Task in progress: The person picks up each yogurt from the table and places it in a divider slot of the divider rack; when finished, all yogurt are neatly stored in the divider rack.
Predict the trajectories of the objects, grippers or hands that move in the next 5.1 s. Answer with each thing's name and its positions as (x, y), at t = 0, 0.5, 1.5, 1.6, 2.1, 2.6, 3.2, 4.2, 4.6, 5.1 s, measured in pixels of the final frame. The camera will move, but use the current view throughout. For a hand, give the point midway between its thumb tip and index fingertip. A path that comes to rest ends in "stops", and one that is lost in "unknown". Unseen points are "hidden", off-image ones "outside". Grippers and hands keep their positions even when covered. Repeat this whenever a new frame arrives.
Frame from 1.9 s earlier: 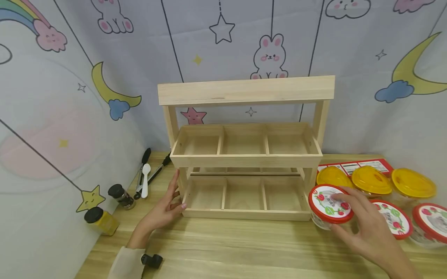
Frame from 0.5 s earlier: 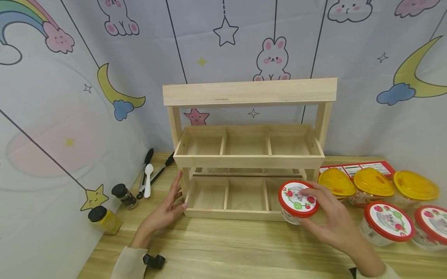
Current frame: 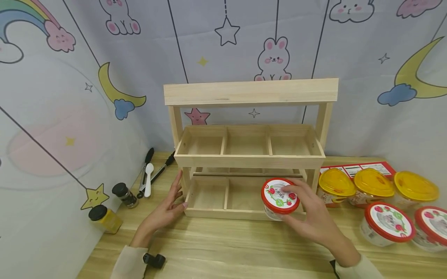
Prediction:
red-lidded yogurt cup: (280, 198) (262, 196) (239, 190) (236, 189) (227, 188) (216, 188) (209, 186) (207, 189) stops
right hand: (276, 201) (260, 199) (236, 191) (233, 191) (224, 189) (214, 190) (207, 187) (207, 193) (209, 191) (228, 192)

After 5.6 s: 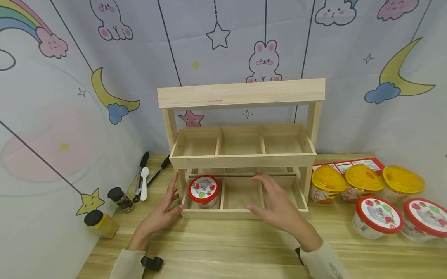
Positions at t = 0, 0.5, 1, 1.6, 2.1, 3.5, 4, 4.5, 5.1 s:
red-lidded yogurt cup: (377, 217) (377, 217) (377, 217) (377, 217) (377, 217) (378, 216) (379, 214) (379, 207) (367, 198)
right hand: (245, 191) (271, 191) (301, 197) (331, 207) (358, 209) (369, 215) (370, 212) (374, 205) (364, 198)

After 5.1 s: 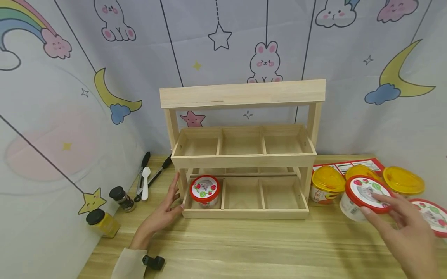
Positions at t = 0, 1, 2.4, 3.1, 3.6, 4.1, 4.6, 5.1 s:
red-lidded yogurt cup: (367, 198) (327, 190) (274, 188) (253, 187) (242, 188) (239, 192) stops
right hand: (364, 198) (322, 193) (271, 195) (251, 193) (239, 194) (238, 200) (242, 199) (257, 193)

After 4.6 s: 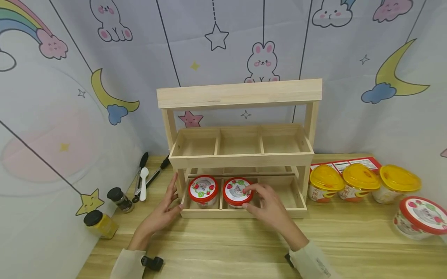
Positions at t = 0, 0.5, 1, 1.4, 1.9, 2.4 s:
right hand: (240, 198) (255, 193) (277, 188) (300, 185) (332, 182) (359, 189)

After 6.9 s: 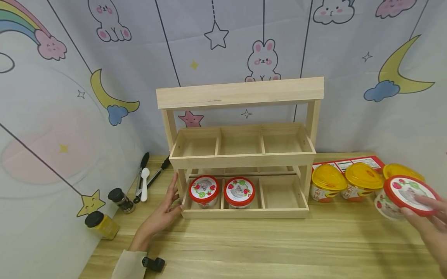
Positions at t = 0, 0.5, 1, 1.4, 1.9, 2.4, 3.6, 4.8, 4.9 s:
red-lidded yogurt cup: (407, 198) (371, 191) (345, 185) (333, 184) (316, 185) (303, 187) (284, 191) stops
right hand: (406, 196) (368, 192) (342, 189) (329, 189) (313, 190) (300, 191) (282, 202) (298, 193) (302, 192)

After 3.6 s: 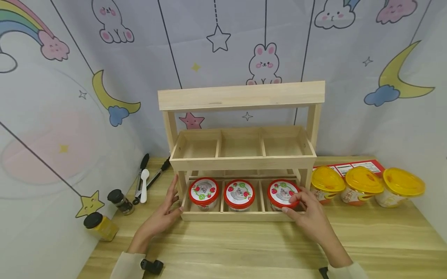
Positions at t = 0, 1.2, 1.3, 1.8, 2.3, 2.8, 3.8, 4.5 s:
right hand: (282, 205) (298, 196) (303, 196) (319, 193) (327, 190) (326, 184) stops

